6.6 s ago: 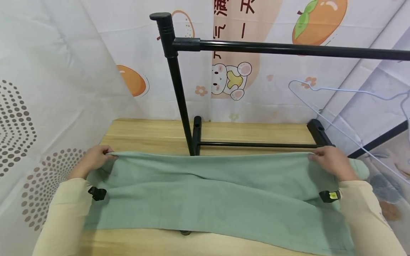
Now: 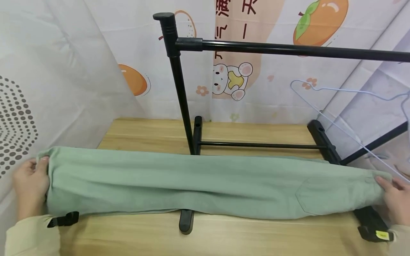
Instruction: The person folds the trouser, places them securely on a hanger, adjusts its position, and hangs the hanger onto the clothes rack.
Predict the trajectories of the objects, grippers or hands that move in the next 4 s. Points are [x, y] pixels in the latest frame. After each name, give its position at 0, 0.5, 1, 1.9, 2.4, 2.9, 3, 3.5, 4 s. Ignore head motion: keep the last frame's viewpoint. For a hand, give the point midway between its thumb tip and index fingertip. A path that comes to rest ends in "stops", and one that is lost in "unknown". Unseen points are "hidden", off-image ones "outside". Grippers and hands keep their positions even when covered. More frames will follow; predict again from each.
left hand: [40, 163] [58, 157] [61, 155] [72, 154] [79, 156] [83, 158] [84, 159] [85, 161] [83, 166]

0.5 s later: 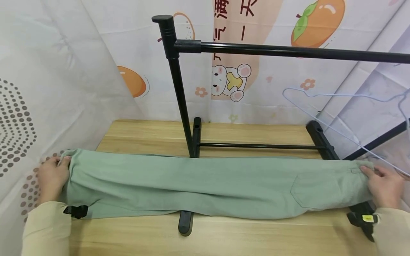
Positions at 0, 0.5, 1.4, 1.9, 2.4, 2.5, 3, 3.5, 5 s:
left hand: [57, 159] [60, 157] [71, 156] [78, 158] [82, 159] [83, 161] [84, 163] [82, 168] [55, 189]
right hand: [373, 167] [370, 165] [365, 164] [360, 162] [353, 162] [352, 162] [349, 163] [354, 172] [355, 188]

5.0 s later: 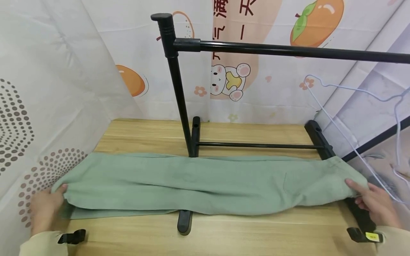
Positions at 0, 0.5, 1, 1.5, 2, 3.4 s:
left hand: [53, 189] [54, 206] [65, 191] [98, 168] [103, 166] [98, 158]
right hand: [353, 188] [356, 204] [343, 179] [292, 168] [284, 168] [288, 161]

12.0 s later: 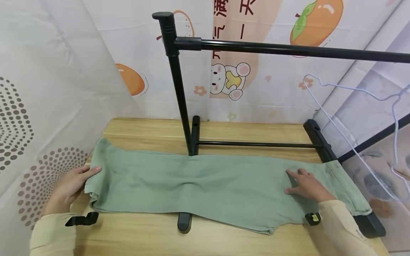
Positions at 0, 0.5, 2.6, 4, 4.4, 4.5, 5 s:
left hand: [100, 168] [107, 163] unknown
right hand: [286, 184] [286, 184] [233, 237] [239, 163] [226, 208] [225, 219] [232, 229]

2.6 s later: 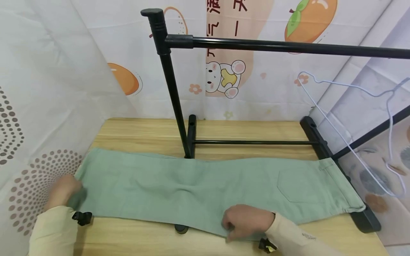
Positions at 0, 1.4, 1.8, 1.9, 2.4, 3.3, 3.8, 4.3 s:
right hand: [231, 236] [236, 161] [223, 207] [223, 218] [229, 228] [250, 179] stops

